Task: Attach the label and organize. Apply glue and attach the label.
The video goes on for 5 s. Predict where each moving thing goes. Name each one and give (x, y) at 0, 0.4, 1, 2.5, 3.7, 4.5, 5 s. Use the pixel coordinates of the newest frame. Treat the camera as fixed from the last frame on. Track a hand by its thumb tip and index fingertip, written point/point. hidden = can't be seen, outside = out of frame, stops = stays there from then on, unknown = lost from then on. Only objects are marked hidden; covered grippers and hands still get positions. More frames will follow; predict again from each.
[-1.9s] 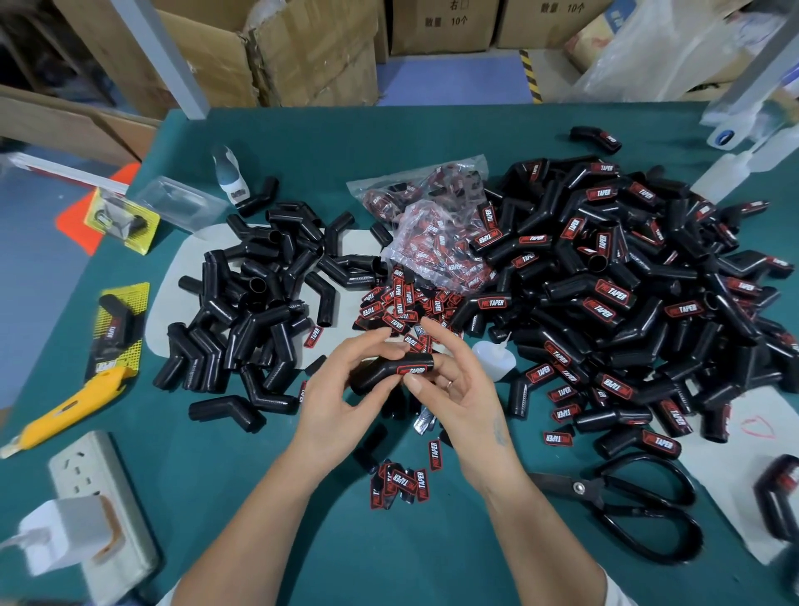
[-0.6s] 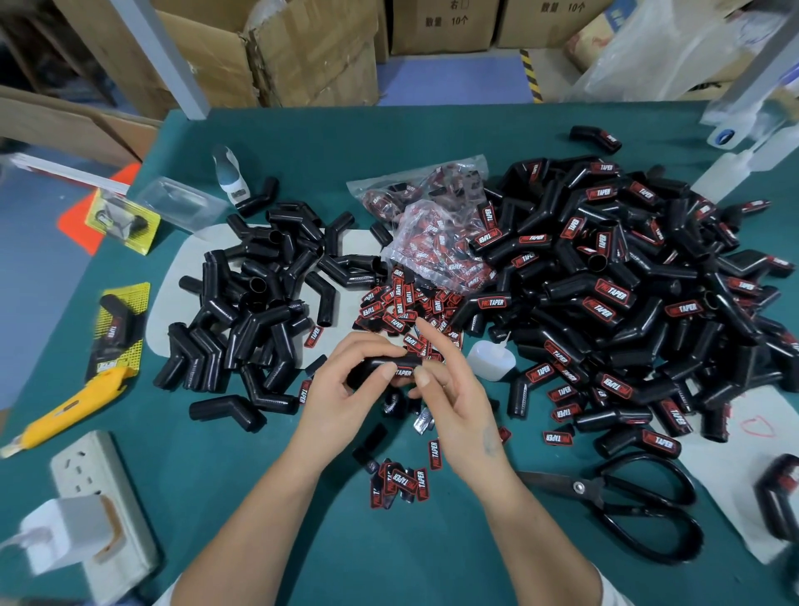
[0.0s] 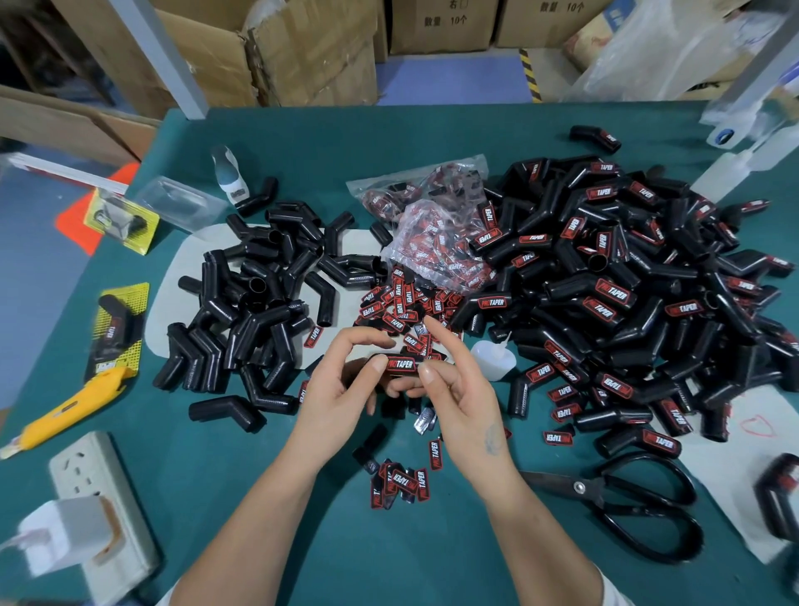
black elbow tube with red label: (388, 366) (390, 371) (392, 374) (402, 370) (583, 265) stops
plain black elbow tube: hidden hidden hidden hidden hidden (332, 348) (412, 356)
left hand: (381, 356)/(388, 340) (389, 363)/(403, 358) (393, 367)/(398, 364) (395, 382)/(392, 357) (278, 326)/(273, 308) (309, 319)/(306, 297) (403, 362)/(397, 349)
right hand: (422, 364)/(429, 317) (414, 371)/(424, 322) (414, 376)/(421, 323) (418, 373)/(428, 332) (496, 368)/(551, 304) (506, 352)/(493, 325) (482, 373)/(474, 347)

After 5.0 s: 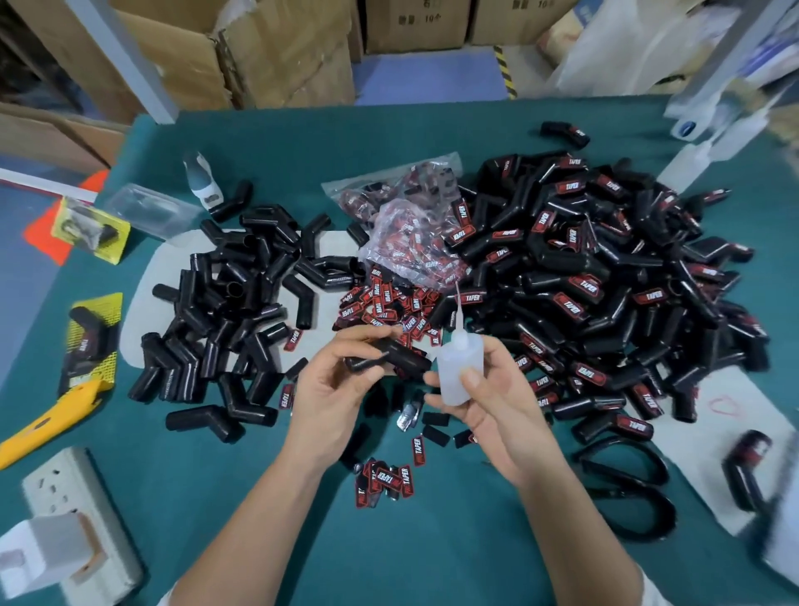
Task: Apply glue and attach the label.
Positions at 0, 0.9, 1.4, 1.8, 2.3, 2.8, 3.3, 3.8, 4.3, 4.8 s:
plain black elbow tube: (390, 355) (375, 350) (367, 349) (372, 346) (382, 345) (393, 347) stops
white glue squeeze bottle: (461, 365) (502, 358) (486, 370) (486, 372) (491, 371) (491, 372) (492, 376) stops
left hand: (381, 361)/(375, 348) (380, 358)/(376, 329) (371, 354)/(369, 329) (372, 355)/(373, 327) (369, 350)/(377, 337) (387, 357)/(389, 325) (391, 356)/(394, 327) stops
right hand: (459, 368)/(452, 343) (496, 367)/(503, 350) (474, 371)/(484, 351) (474, 371)/(486, 349) (483, 371)/(494, 351) (480, 373)/(491, 355) (483, 375)/(494, 360) stops

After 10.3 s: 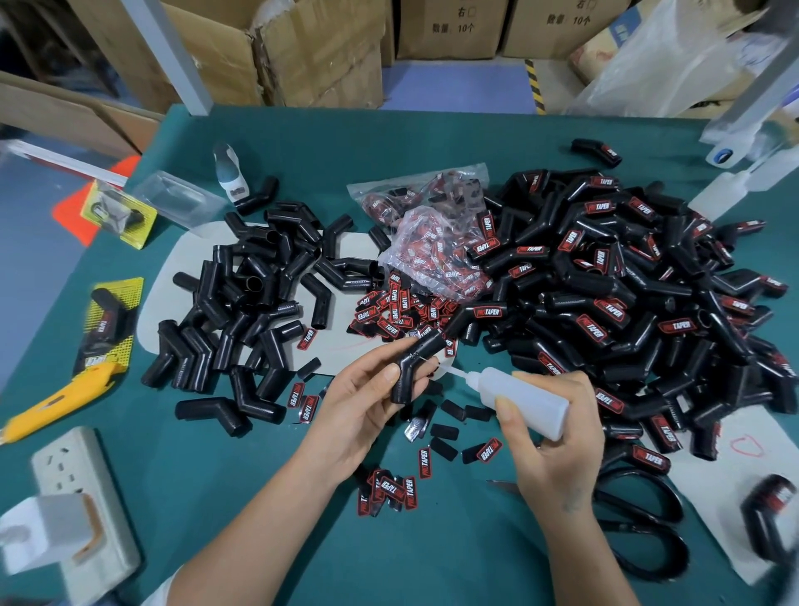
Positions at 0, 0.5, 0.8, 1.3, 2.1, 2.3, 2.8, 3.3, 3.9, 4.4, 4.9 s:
white glue squeeze bottle: (519, 400) (519, 402) (525, 399) (526, 399) (524, 402) (521, 405) (521, 406) (526, 403) (533, 403) stops
right hand: (507, 398)/(519, 381) (505, 401)/(520, 383) (512, 396)/(525, 379) (513, 396)/(526, 381) (510, 399)/(523, 381) (508, 400)/(523, 382) (508, 401)/(524, 384) (510, 399)/(526, 382) (518, 398)/(531, 380) stops

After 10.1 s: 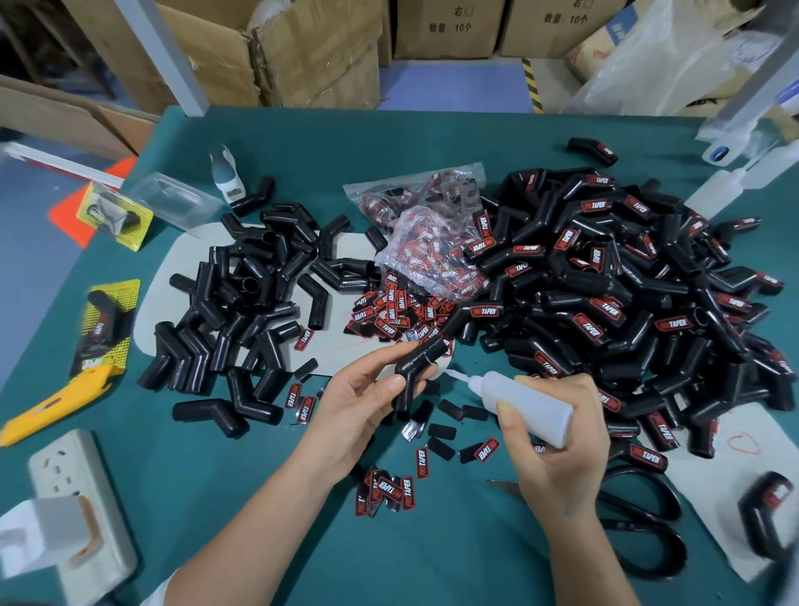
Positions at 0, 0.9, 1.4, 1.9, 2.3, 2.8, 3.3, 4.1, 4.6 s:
plain black elbow tube: (412, 364) (414, 364) (411, 363) (409, 361) (398, 354) (368, 337) (365, 340) (361, 344) (357, 344)
white glue squeeze bottle: (524, 406) (517, 409) (533, 402) (538, 400) (545, 380) (464, 368) (484, 365) stops
left hand: (405, 374)/(415, 343) (407, 375)/(416, 343) (404, 371)/(415, 342) (400, 369)/(416, 341) (386, 360)/(397, 330) (370, 354)/(368, 319) (363, 346)/(358, 329) (354, 344)/(331, 292) (353, 340)/(335, 297)
right hand: (510, 402)/(524, 383) (502, 405)/(518, 382) (515, 398)/(533, 377) (519, 395)/(535, 379) (531, 381)/(556, 364) (457, 377)/(475, 364) (478, 373)/(502, 358) (451, 409)/(422, 372) (431, 411)/(418, 397)

